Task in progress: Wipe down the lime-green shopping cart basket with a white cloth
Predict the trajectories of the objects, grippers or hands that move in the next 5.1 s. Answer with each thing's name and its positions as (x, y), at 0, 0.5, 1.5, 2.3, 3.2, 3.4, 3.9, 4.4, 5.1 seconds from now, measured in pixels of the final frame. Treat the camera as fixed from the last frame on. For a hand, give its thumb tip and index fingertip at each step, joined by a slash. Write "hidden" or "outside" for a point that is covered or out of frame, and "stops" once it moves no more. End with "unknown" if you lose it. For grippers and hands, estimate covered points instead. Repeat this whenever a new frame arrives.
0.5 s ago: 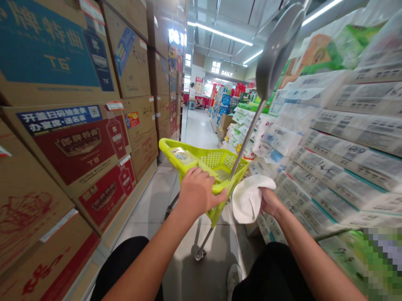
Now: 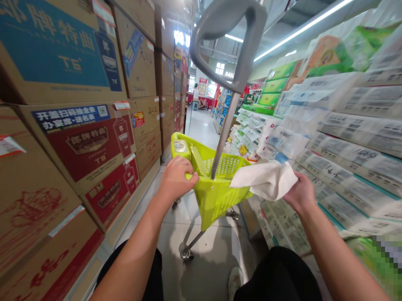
lime-green shopping cart: (217, 182) (218, 191) (220, 192) (219, 183) (219, 179) (217, 180) (221, 183) stops
white cloth: (267, 179) (215, 176) (225, 164) (222, 193) (226, 187) (223, 188) (258, 193) (228, 190) (257, 190)
left hand: (195, 173)/(191, 179) (187, 170)/(188, 178) (187, 170)/(186, 178) (185, 168)/(184, 177) (189, 167)/(189, 176) (190, 167)/(189, 175) (192, 167)/(190, 175) (199, 170)/(199, 178) (194, 165)/(193, 174)
right hand: (292, 169)/(275, 167) (222, 163)/(216, 163) (236, 156)/(227, 156) (217, 185)/(216, 189) (223, 174)/(218, 181) (221, 175)/(218, 185) (254, 179)/(253, 184) (226, 174)/(217, 177) (255, 179)/(254, 183)

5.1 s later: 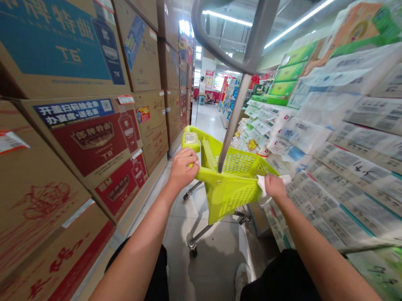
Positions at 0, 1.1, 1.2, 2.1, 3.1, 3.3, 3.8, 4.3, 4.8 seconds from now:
lime-green shopping cart: (229, 177) (215, 174) (215, 173) (217, 174) (217, 176) (220, 176) (219, 175) (218, 175) (222, 176)
white cloth: (267, 187) (216, 182) (216, 181) (259, 195) (258, 197) (264, 196) (229, 190) (230, 192) (236, 190)
left hand: (198, 161)/(197, 170) (180, 156)/(155, 146) (181, 156)/(156, 147) (185, 154)/(162, 145) (184, 156)/(161, 147) (188, 158)/(163, 152) (191, 161)/(164, 156) (188, 161)/(162, 154) (192, 161)/(167, 153)
right hand: (266, 176)/(264, 181) (206, 164)/(204, 170) (203, 164)/(202, 170) (254, 179)/(255, 183) (261, 182)/(260, 186) (256, 180)/(256, 185) (216, 169)/(218, 174) (217, 162)/(219, 170) (222, 176)/(218, 175)

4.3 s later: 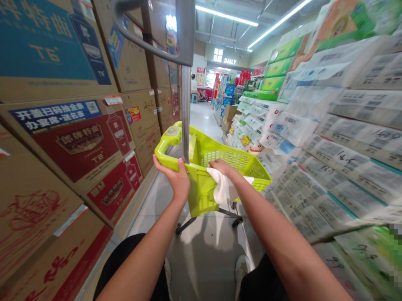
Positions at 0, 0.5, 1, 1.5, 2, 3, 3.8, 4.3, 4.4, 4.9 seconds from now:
lime-green shopping cart: (212, 171) (215, 172) (215, 173) (212, 174) (212, 174) (211, 171) (211, 171) (204, 174) stops
white cloth: (225, 187) (230, 184) (227, 186) (234, 180) (233, 187) (238, 185) (202, 177) (238, 194) (237, 193) (204, 185)
left hand: (181, 160)/(154, 155) (184, 159)/(159, 153) (185, 159)/(159, 153) (184, 159)/(159, 153) (184, 159)/(159, 153) (182, 156)/(159, 151) (173, 153)/(152, 146) (160, 157)/(138, 150) stops
right hand: (211, 159)/(213, 166) (216, 172)/(212, 171) (215, 158)/(215, 164) (216, 181)/(221, 174) (226, 165)/(229, 168) (238, 181)/(241, 181) (201, 173)/(208, 173) (238, 188)/(242, 188) (235, 188)/(239, 187) (201, 178)/(203, 176)

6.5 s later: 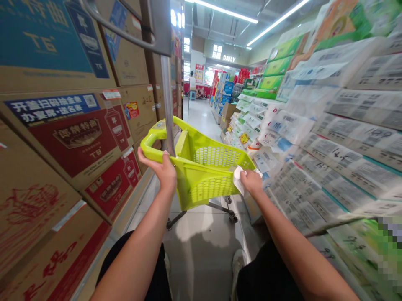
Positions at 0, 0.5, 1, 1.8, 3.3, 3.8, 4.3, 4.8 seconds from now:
white cloth: (242, 179) (195, 171) (242, 181) (214, 177) (217, 179) (195, 175) (204, 178) (211, 179)
right hand: (243, 171)/(244, 176) (189, 159)/(191, 165) (245, 172)/(245, 178) (213, 165)/(215, 171) (211, 175)/(217, 171) (199, 172)/(199, 167) (212, 177)/(213, 174) (210, 175)/(218, 174)

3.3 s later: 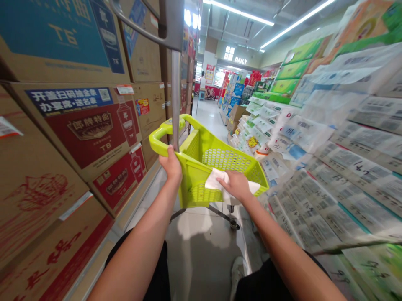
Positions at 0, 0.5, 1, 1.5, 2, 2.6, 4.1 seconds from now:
white cloth: (223, 183) (201, 177) (210, 181) (217, 182) (207, 180) (224, 187) (218, 185)
left hand: (169, 146)/(170, 148) (170, 149)/(156, 144) (196, 166)/(200, 164) (203, 168)/(204, 164) (195, 158)/(194, 157) (195, 160)/(193, 164) (166, 146)/(159, 143)
right hand: (217, 179)/(223, 175) (205, 174)/(205, 169) (218, 180)/(219, 178) (217, 178)/(224, 178) (213, 180)/(219, 179) (228, 180)/(233, 181) (225, 181)/(231, 182)

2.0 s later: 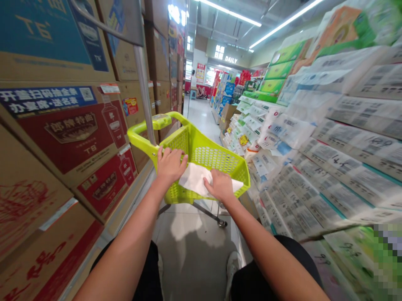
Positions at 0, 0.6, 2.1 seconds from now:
lime-green shopping cart: (195, 163) (194, 164) (205, 171)
white cloth: (200, 179) (217, 185) (211, 183)
left hand: (187, 157)/(186, 156) (187, 160)/(186, 163) (157, 146)/(149, 143)
right hand: (206, 178)/(212, 177) (221, 178)/(225, 179) (217, 178)/(223, 179)

